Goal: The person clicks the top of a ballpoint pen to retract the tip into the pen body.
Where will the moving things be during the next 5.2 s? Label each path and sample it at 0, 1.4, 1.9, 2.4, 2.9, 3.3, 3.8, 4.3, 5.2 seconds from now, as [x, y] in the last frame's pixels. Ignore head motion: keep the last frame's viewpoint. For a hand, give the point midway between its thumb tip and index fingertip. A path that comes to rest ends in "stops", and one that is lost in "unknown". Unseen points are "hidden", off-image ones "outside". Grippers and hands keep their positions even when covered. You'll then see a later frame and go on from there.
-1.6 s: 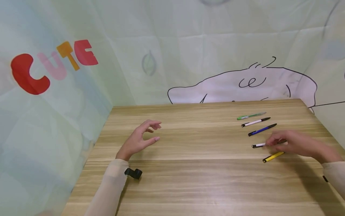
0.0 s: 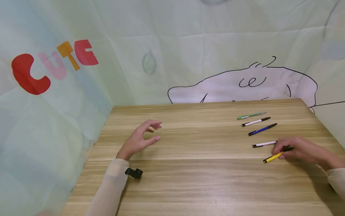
yellow and black ballpoint pen: [278, 155] [270, 142] [266, 137] [255, 130] [247, 122] [240, 118] [230, 113] [223, 113] [212, 113]
left hand: [155, 130] [159, 129] [163, 127] [170, 125] [177, 123] [184, 122] [190, 118] [195, 116] [201, 110]
right hand: [268, 156] [260, 143] [257, 137] [248, 131] [240, 125] [232, 119] [221, 114] [214, 113] [203, 113]

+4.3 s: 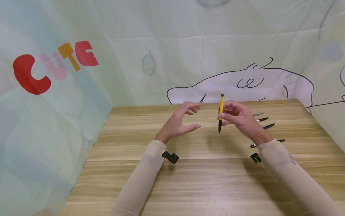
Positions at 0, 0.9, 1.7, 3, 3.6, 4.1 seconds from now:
yellow and black ballpoint pen: [221, 113] [210, 113] [206, 114] stops
left hand: [194, 116] [199, 110] stops
right hand: [212, 113] [202, 113] [197, 114] stops

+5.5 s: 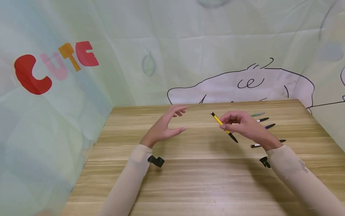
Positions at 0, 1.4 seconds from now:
yellow and black ballpoint pen: [224, 127] [260, 143]
left hand: [179, 118] [156, 126]
right hand: [214, 126] [249, 142]

